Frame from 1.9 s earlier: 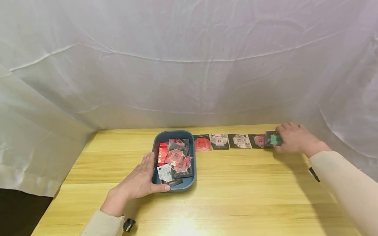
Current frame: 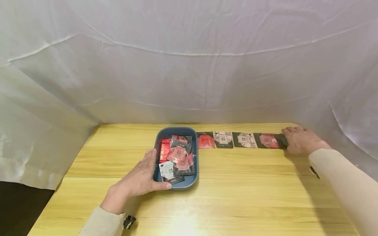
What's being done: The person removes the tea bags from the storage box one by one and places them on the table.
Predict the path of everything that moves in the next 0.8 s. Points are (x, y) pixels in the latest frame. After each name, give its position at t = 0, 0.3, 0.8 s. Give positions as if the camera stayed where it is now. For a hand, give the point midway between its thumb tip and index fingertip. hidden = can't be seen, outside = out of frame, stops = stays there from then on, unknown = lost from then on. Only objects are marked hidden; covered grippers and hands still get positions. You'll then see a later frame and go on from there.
right hand: (285, 139) (272, 135) unknown

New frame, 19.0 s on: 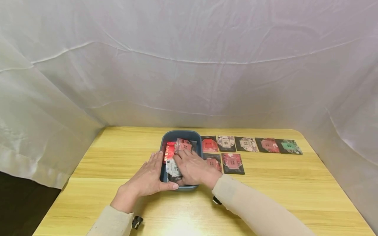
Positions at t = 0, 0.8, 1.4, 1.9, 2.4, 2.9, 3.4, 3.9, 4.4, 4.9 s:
white and black tea bag: (174, 170) (174, 169) (182, 161) (199, 158) (221, 158) (243, 159) (258, 160) (253, 163) stops
right hand: (175, 170) (176, 170) (184, 161) (200, 159) (223, 158) (246, 159) (260, 160) (256, 162) (254, 163) (253, 163)

